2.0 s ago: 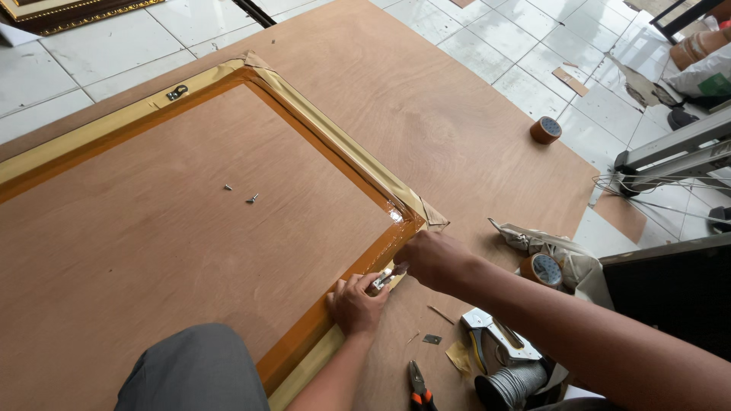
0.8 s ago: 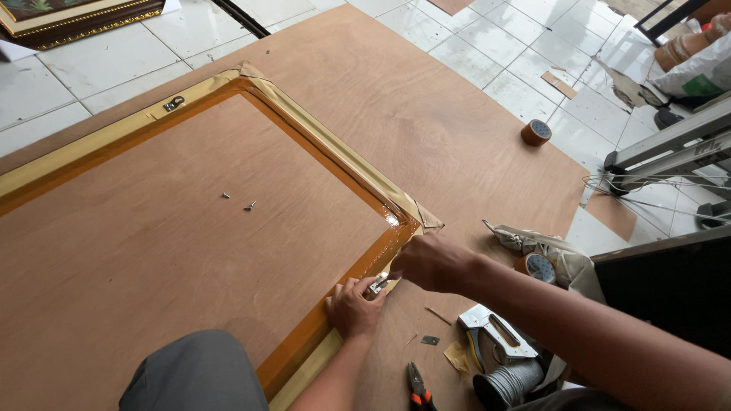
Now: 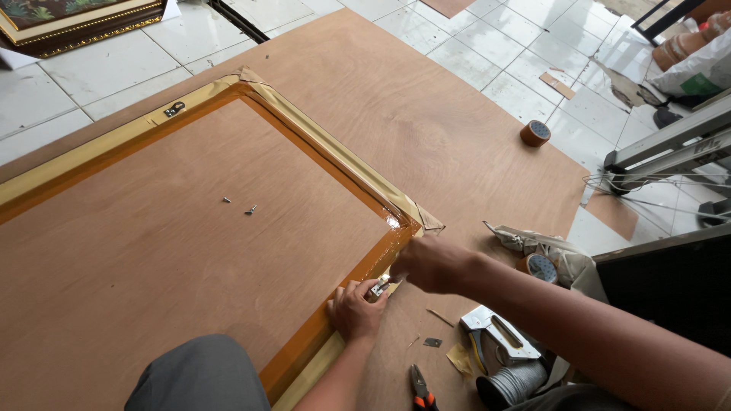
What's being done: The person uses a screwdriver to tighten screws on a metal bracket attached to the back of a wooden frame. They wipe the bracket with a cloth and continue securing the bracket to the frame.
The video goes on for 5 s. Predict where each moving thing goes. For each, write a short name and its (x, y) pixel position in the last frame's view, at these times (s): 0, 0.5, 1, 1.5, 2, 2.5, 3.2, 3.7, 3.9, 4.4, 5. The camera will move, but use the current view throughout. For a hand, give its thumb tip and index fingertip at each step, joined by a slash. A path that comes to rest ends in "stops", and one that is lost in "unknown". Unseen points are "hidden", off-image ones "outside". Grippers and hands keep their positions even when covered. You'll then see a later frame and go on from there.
screwdriver with clear and red handle: (394, 279) (390, 280) (394, 278) (393, 283) (388, 288) (387, 290) (421, 296) (409, 300) stops
left hand: (386, 294)/(378, 283) (386, 293)/(377, 284) (388, 295)/(378, 285) (385, 336)/(375, 278) (373, 348)/(385, 296) (379, 343)/(386, 297) (377, 299)/(379, 289) stops
right hand: (412, 267)/(391, 282) (401, 265)/(411, 277) (393, 263)/(418, 272) (389, 278)/(408, 265) (390, 286)/(407, 297) (380, 287)/(402, 302) (429, 304)/(440, 307) (420, 308)/(422, 299) (415, 308)/(418, 300) stops

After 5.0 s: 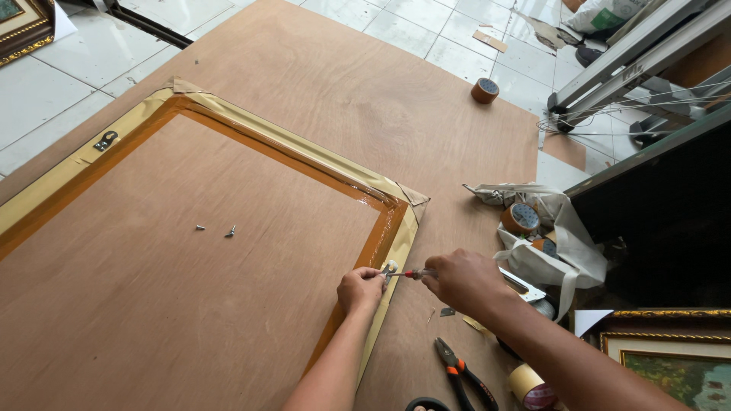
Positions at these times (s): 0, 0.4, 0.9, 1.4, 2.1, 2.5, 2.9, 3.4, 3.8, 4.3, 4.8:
screwdriver with clear and red handle: (418, 274) (405, 272) (399, 271) (407, 266) (412, 263) (417, 263) (416, 263) (399, 263) (409, 260) stops
right hand: (431, 279)/(426, 271) (421, 279)/(420, 278) (402, 274)/(417, 272) (411, 248)/(419, 265) (418, 264)/(402, 260) (427, 268)/(415, 265) (430, 264)/(407, 262) (411, 260)/(396, 265) (424, 262)/(420, 260) (428, 271)/(408, 269) (425, 265)/(421, 259)

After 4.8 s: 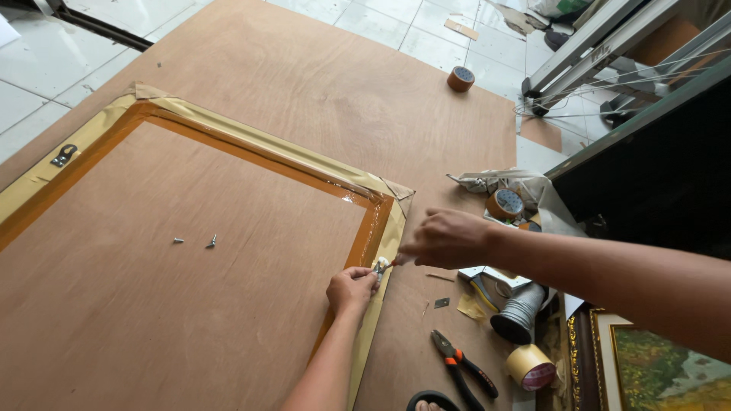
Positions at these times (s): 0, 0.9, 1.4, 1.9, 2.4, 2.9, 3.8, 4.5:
right hand: (416, 260)/(413, 255) (411, 255)/(401, 249) (410, 269)/(403, 265) (408, 267)/(410, 265) (410, 266)/(402, 267) (420, 274)/(396, 254) (401, 244)/(406, 242) (402, 250)/(402, 254)

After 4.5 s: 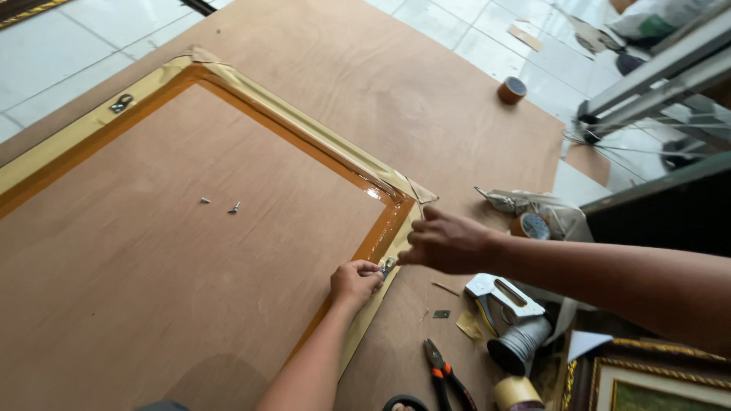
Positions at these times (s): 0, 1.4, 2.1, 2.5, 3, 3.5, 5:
right hand: (412, 254)/(411, 258) (418, 262)/(398, 246) (406, 265)/(399, 263) (407, 256)/(404, 261) (407, 257)/(399, 253) (419, 268)/(411, 269) (403, 265)/(411, 262)

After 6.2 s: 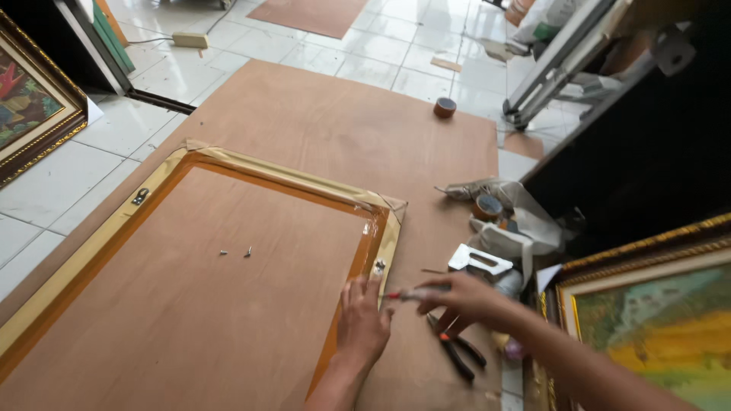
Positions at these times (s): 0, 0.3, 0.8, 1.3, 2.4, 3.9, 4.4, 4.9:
screwdriver with clear and red handle: (411, 295) (454, 295) (429, 272) (424, 277) (398, 276) (405, 244) (440, 220) (389, 262)
grey-white cloth: (472, 191) (472, 191) (472, 191) (472, 191) (472, 191) (480, 188) (462, 250) (437, 286)
left hand: (390, 310)/(381, 277) (401, 326)/(403, 293) (369, 260)/(358, 254) (382, 280)/(377, 283) (383, 278)/(381, 282) (401, 228)/(412, 235) (475, 228)/(459, 210) (412, 246)/(401, 267)
right hand: (417, 295)/(411, 295) (465, 281)/(459, 293) (435, 271)/(433, 268) (434, 283)/(430, 275) (417, 280)/(399, 273) (469, 199)/(463, 201) (475, 215)/(485, 195) (449, 256)/(451, 269)

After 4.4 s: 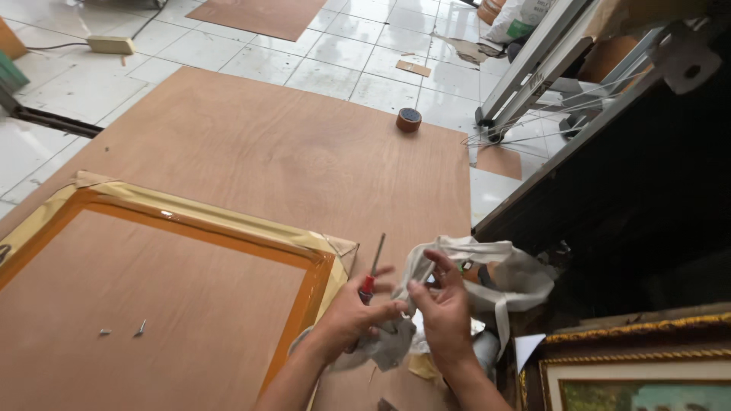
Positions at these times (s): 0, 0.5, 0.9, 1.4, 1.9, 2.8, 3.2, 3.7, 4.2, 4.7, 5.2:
screwdriver with clear and red handle: (367, 288) (302, 344) (321, 348) (344, 353) (335, 361) (332, 351) (331, 348) (329, 348) (327, 348) hidden hidden
grey-white cloth: (392, 333) (362, 382) (337, 400) (368, 398) (353, 404) (306, 348) (348, 388) (318, 350) (349, 397) (334, 375) (312, 351)
left hand: (406, 304)/(396, 269) (332, 321)/(320, 348) (330, 358)/(354, 355) (301, 354)/(299, 348) (316, 350)/(307, 331) (319, 348)/(307, 347) stops
right hand: (411, 282)/(424, 253) (380, 334)/(383, 351) (341, 405)/(348, 405) (368, 379)/(365, 366) (352, 378)/(350, 372) (333, 355)/(338, 360) (330, 354)/(344, 357) (348, 365)/(336, 354) (336, 367)/(349, 344) (322, 333)/(338, 336) (348, 354)/(337, 349)

